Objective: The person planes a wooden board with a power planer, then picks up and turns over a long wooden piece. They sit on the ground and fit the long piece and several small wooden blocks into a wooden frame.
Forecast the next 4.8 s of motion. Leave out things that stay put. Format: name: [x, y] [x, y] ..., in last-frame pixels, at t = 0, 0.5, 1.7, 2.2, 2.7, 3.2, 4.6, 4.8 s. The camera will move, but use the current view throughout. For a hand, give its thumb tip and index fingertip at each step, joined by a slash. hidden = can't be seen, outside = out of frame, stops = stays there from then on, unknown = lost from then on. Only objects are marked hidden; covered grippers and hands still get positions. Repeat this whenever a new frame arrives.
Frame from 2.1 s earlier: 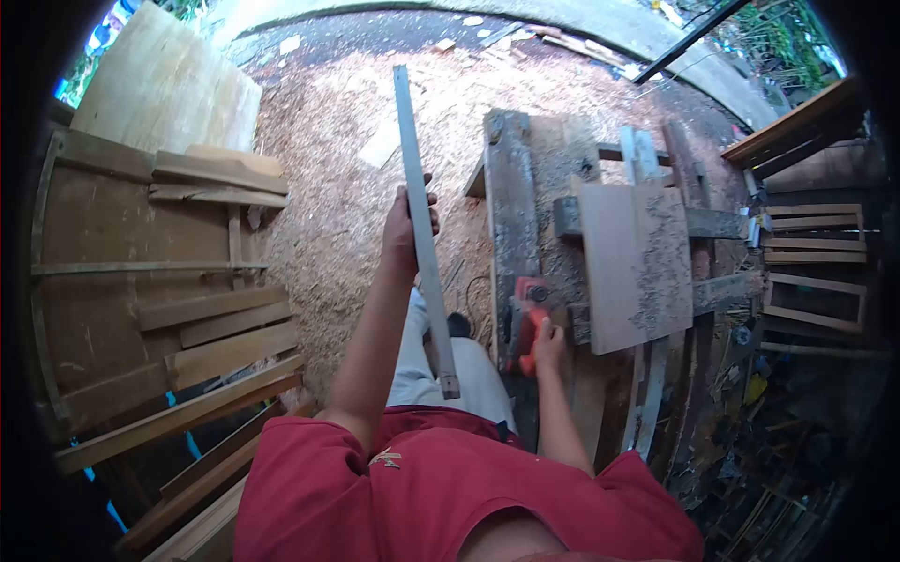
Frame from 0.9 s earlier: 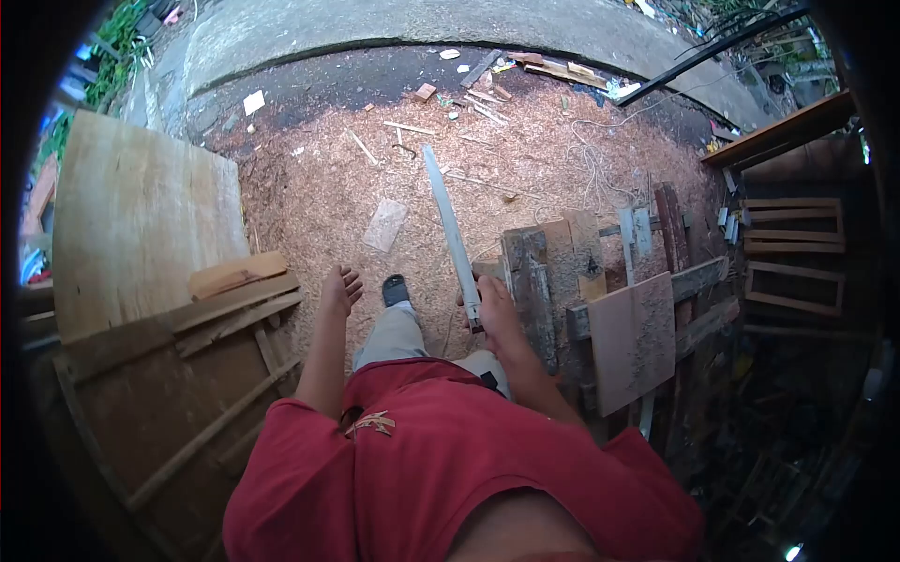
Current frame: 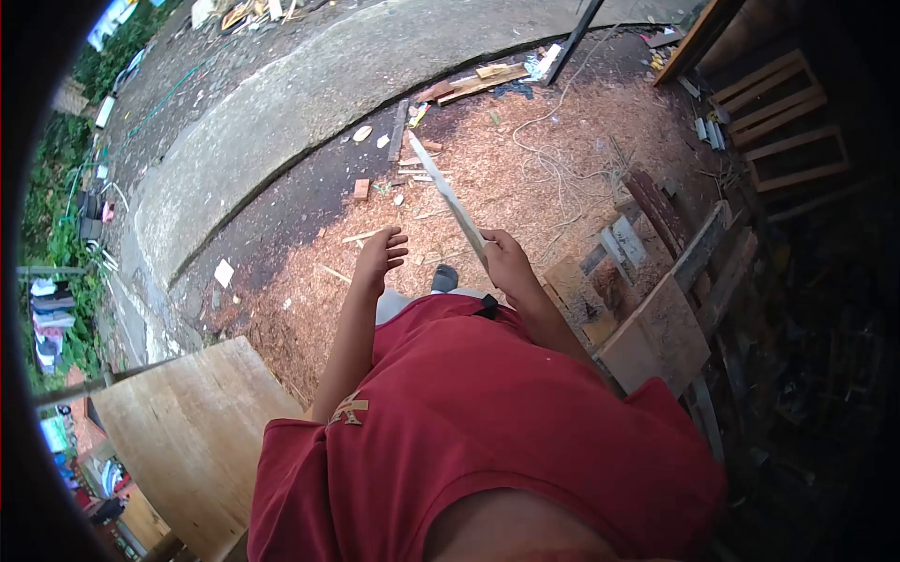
long pale wooden strip: [453, 204] [545, 95] [715, 62] [727, 82] [752, 111] [782, 155] [805, 259] [811, 280]
left hand: [389, 228]/[399, 231] [544, 97]/[550, 113] [706, 65]/[707, 72] [724, 79]/[726, 86] [752, 107]/[751, 114] [783, 153]/[781, 157] [807, 264]/[804, 265] [812, 281]/[810, 282]
right hand: [488, 243]/[479, 234] [575, 130]/[560, 119] [710, 66]/[714, 65] [745, 92]/[743, 97] [755, 133]/[752, 136] [796, 178]/[794, 181] [769, 291]/[765, 289] [790, 327]/[787, 327]

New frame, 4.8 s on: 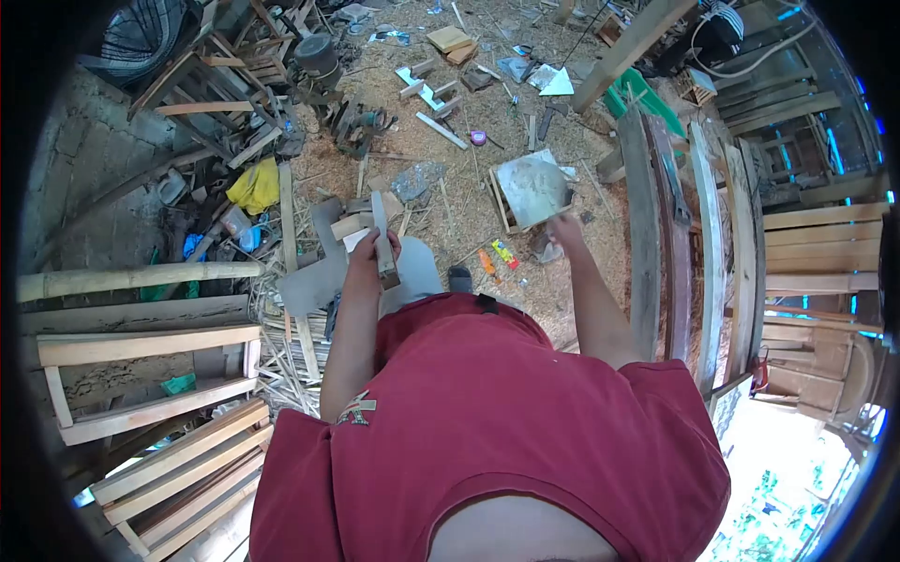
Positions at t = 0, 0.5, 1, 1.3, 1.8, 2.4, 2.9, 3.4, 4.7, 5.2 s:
long pale wooden strip: [382, 236] [403, 130] [410, 94] [439, 99] [424, 116] [436, 115] [457, 97] [447, 86] [436, 82] [438, 88]
short pale wooden strip: [442, 131] [442, 131] [442, 131] [442, 131] [442, 131] [436, 128] [443, 74] [447, 94] [444, 88] [439, 99]
left hand: [375, 227]/[385, 228] [401, 118]/[409, 123] [405, 93]/[414, 91] [432, 99]/[433, 107] [429, 121]/[427, 123] [441, 117]/[436, 119] [455, 92]/[448, 91] [446, 89]/[436, 88] [438, 78]/[443, 78] [434, 92]/[432, 82]
right hand: [549, 215]/[547, 217] [551, 150]/[546, 155] [495, 35]/[494, 41] [485, 83]/[491, 86] [464, 131]/[466, 129] [454, 145]/[455, 140] [464, 84]/[463, 89] [479, 103]/[475, 95] [469, 102]/[466, 97] [477, 108]/[474, 97]

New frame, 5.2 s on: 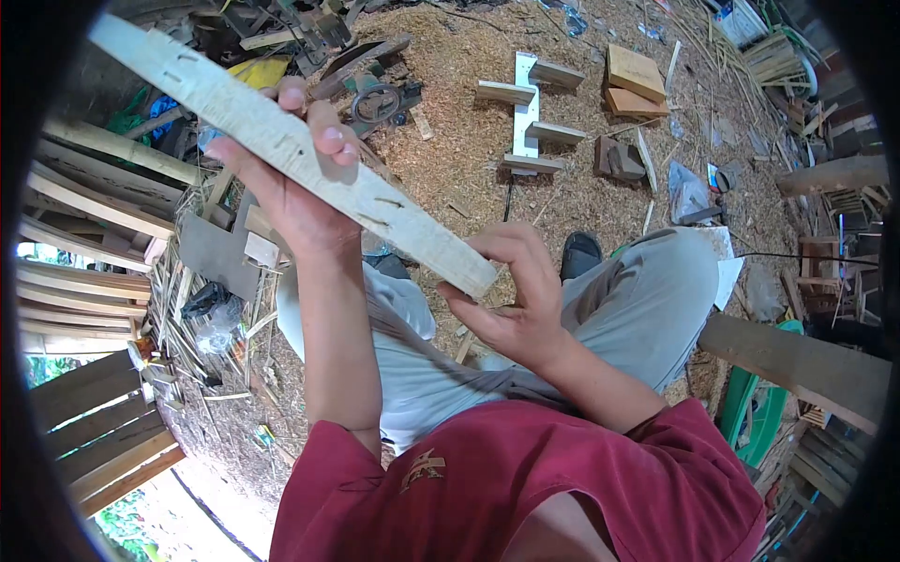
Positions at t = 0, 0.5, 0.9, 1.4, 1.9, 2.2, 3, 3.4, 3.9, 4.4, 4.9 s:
long pale wooden strip: [267, 133] [272, 159] [249, 152] [226, 147] [226, 145] [229, 142] [322, 111] [363, 103] [363, 114] [341, 126] [346, 123]
short pale wooden strip: [316, 171] [289, 211] [282, 207] [273, 203] [275, 199] [278, 195] [379, 121] [413, 125] [404, 132] hidden hidden
left hand: [200, 161]/[275, 90] [175, 206]/[251, 130] [175, 206]/[253, 136] [171, 202]/[245, 145] [177, 201]/[250, 141] [186, 194]/[258, 137] [344, 120]/[374, 125] [342, 115]/[383, 109] [340, 97]/[371, 100] [285, 118]/[354, 90] [296, 114]/[349, 97]
right hand: [451, 289]/[469, 247] [458, 317]/[462, 272] [464, 313]/[467, 265] [461, 309]/[467, 260] [462, 302]/[469, 259] [460, 303]/[469, 257] [460, 268]/[472, 198] [445, 279]/[458, 217] [446, 298]/[446, 242] [447, 313]/[440, 255] [449, 317]/[430, 261]

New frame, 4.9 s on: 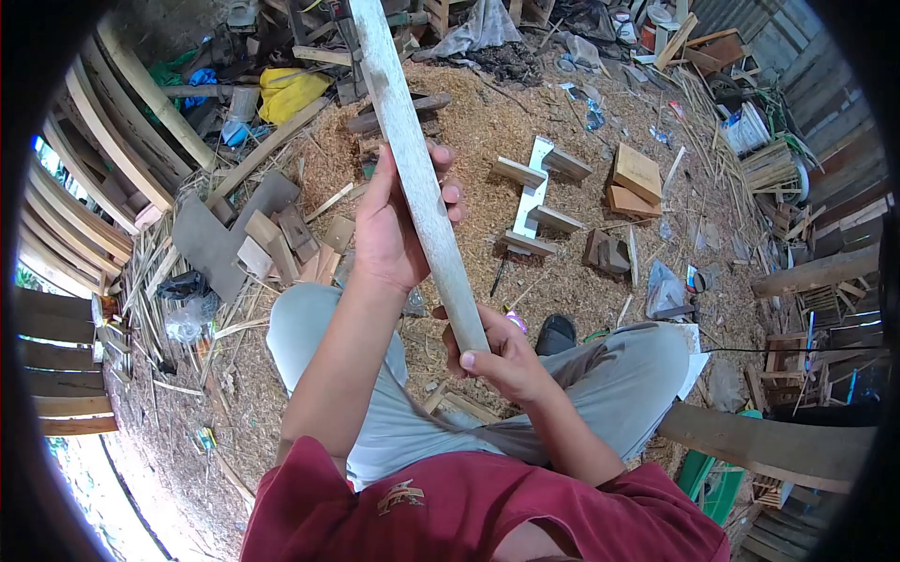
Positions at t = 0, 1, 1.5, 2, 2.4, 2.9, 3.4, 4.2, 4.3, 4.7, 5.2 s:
long pale wooden strip: [416, 169] [425, 149] [425, 154] [427, 144] [434, 148] [425, 153] [399, 168] [392, 195] [392, 195] [393, 196] [389, 175]
short pale wooden strip: hidden [415, 197] [419, 204] [413, 210] [428, 218] [420, 219] [428, 224] [437, 212] [433, 207] [428, 201] [420, 189]
left hand: [379, 145]/[429, 148] [393, 154]/[432, 150] [393, 147]/[429, 147] [375, 149]/[411, 160] [381, 160]/[413, 155] [369, 161]/[398, 154] [370, 160]/[396, 161] [366, 143]/[420, 146] [360, 143]/[416, 143] [353, 144]/[419, 142] [349, 146]/[434, 159]
right hand: [458, 358]/[444, 308] [474, 318]/[492, 270] [472, 313]/[489, 263] [476, 317]/[486, 267] [514, 300]/[495, 272] [516, 302]/[486, 269] [461, 324]/[473, 274] [478, 331]/[488, 307] [481, 324]/[494, 307] [478, 323]/[499, 314] [470, 329]/[496, 314]

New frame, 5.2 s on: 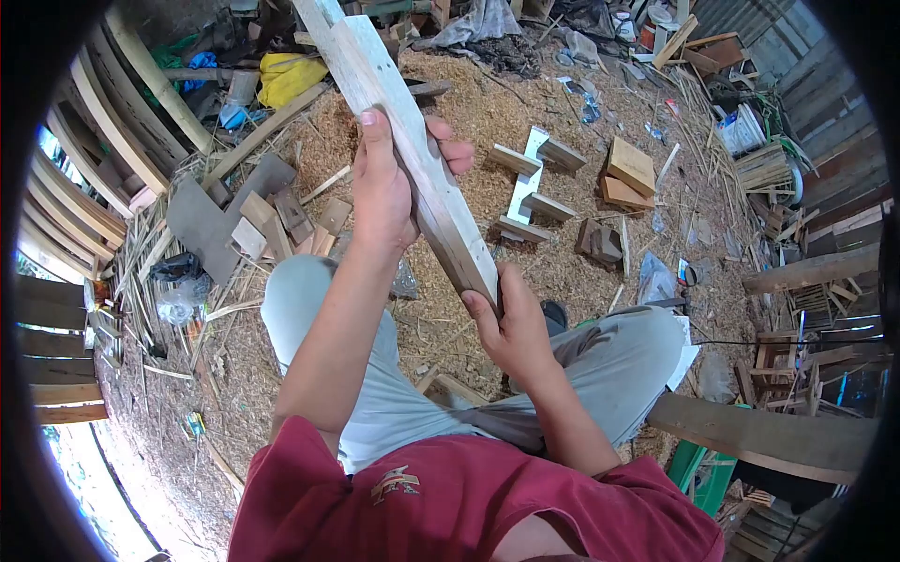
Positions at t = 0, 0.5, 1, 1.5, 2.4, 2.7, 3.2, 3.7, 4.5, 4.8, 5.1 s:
long pale wooden strip: [394, 140] [342, 124] [286, 114] [260, 104] [317, 138] [341, 158] [391, 171] [454, 185] [477, 242] [469, 254] [459, 262]
short pale wooden strip: [422, 157] [388, 166] [353, 194] [343, 226] [504, 231] [482, 226] [471, 234] stops
left hand: [359, 110]/[438, 127] [296, 93]/[381, 79] [242, 112]/[304, 88] [243, 122]/[311, 105] [317, 99]/[316, 106] [321, 98]/[338, 111] [382, 123]/[384, 119] [415, 116]/[417, 115] [384, 110]/[406, 111] [369, 108]/[394, 110] [359, 115]/[386, 116]
right hand: [466, 296]/[492, 283] [451, 306]/[467, 283] [434, 322]/[449, 298] [433, 325]/[453, 301] [481, 279]/[483, 286] [475, 271]/[492, 270] [470, 251]/[445, 257] [449, 290]/[447, 296] [459, 300]/[467, 302] [446, 318]/[453, 317] [453, 304]/[475, 297]

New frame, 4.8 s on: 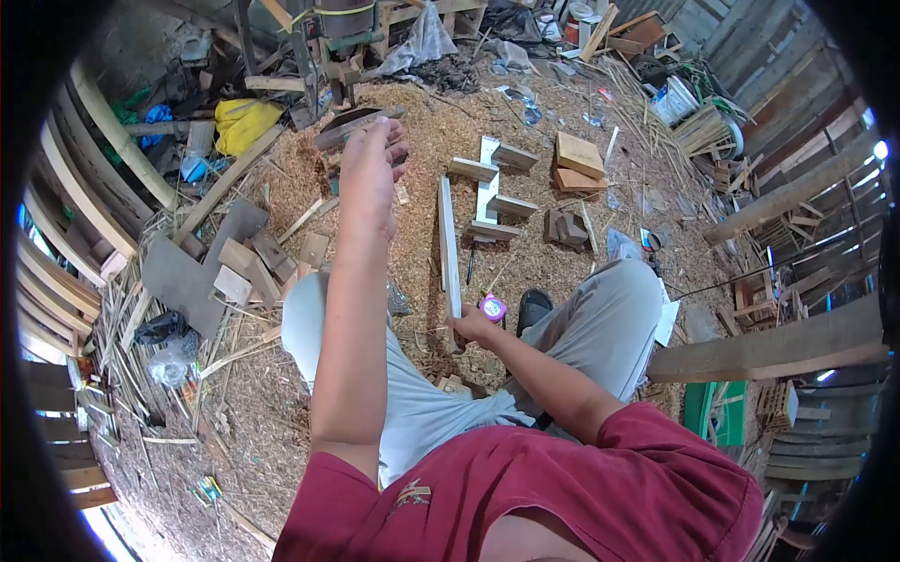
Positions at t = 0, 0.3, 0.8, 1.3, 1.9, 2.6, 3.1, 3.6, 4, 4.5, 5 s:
long pale wooden strip: [451, 260] [442, 270] [442, 270] [442, 270] [442, 270] [442, 256] [428, 257] stops
short pale wooden strip: [442, 253] [442, 253] [442, 253] [442, 253] [442, 253] [442, 253] [442, 253] [442, 253] [443, 240] [478, 234] [556, 206]
left hand: [379, 120]/[395, 122] [371, 126]/[389, 128] [384, 150]/[391, 159] [498, 251]/[511, 225] [456, 182]/[455, 170] [447, 258]/[439, 257] [430, 265]/[425, 262] [425, 237]/[417, 222] [438, 220]/[429, 216] [416, 197]/[410, 199] [492, 197]/[492, 186]
right hand: [446, 319]/[451, 319] [450, 305]/[467, 296] [538, 211]/[531, 202] [672, 208]/[654, 200] [628, 200]/[617, 199] [458, 273]/[453, 272] [458, 259]/[456, 259] [458, 257]/[463, 256] [443, 270]/[449, 268] [491, 242]/[490, 249] [564, 220]/[556, 225]

